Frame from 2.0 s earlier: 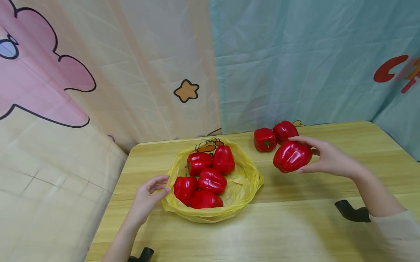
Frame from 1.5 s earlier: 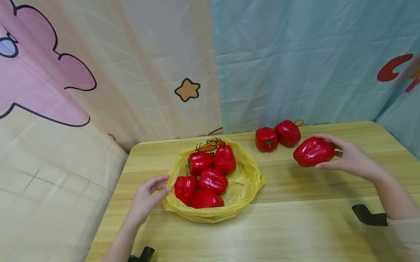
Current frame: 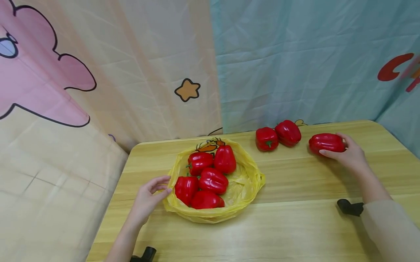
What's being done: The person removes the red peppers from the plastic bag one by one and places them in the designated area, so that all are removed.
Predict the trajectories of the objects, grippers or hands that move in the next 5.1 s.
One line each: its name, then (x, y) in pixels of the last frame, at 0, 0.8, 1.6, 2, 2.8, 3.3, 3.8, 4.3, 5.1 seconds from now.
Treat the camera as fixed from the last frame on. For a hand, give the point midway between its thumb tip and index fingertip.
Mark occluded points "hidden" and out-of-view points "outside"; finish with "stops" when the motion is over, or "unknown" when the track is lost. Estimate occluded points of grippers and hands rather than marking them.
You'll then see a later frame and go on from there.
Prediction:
red bell pepper: (326, 144) (319, 136) (314, 132) (309, 130) stops
right hand: (331, 140) (326, 135) (321, 131) (319, 129) (309, 120) (267, 133) (235, 162) (223, 175) (222, 167)

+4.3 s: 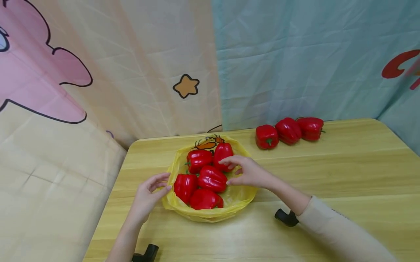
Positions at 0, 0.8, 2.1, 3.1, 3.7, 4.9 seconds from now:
right hand: (222, 174) (221, 166) (222, 160) (221, 162) (224, 162) (230, 161)

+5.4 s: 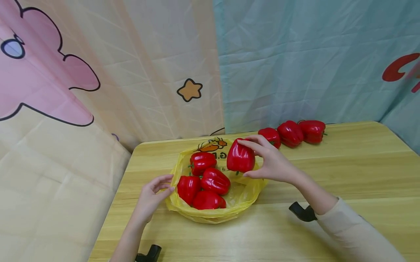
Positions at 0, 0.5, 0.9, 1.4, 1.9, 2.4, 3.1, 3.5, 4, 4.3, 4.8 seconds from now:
red bell pepper: (241, 156) (252, 158) (262, 158) (271, 159) (279, 161) (282, 165) (283, 165) (282, 160) stops
right hand: (240, 160) (253, 161) (262, 161) (272, 162) (280, 164) (282, 168) (284, 165) (283, 160) (283, 158) unknown

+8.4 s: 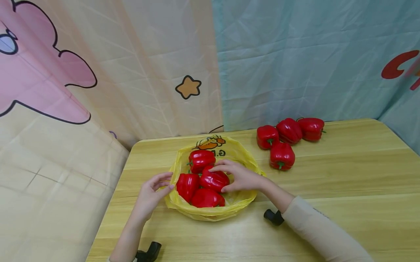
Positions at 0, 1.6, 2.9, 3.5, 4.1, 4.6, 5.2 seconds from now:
red bell pepper: (214, 178) (214, 180) (231, 163) (253, 150) (282, 140) (302, 141) (312, 147)
right hand: (214, 182) (212, 183) (229, 166) (253, 151) (283, 142) (304, 142) (317, 145)

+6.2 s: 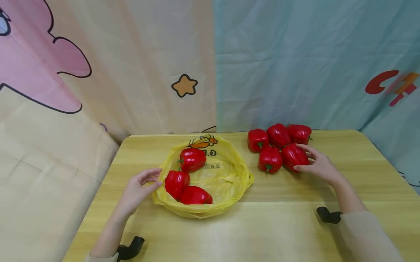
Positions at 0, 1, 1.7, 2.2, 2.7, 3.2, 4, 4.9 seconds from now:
right hand: (296, 155) (297, 155) (293, 145) (270, 148) (244, 156) (219, 174) (199, 193) (193, 195)

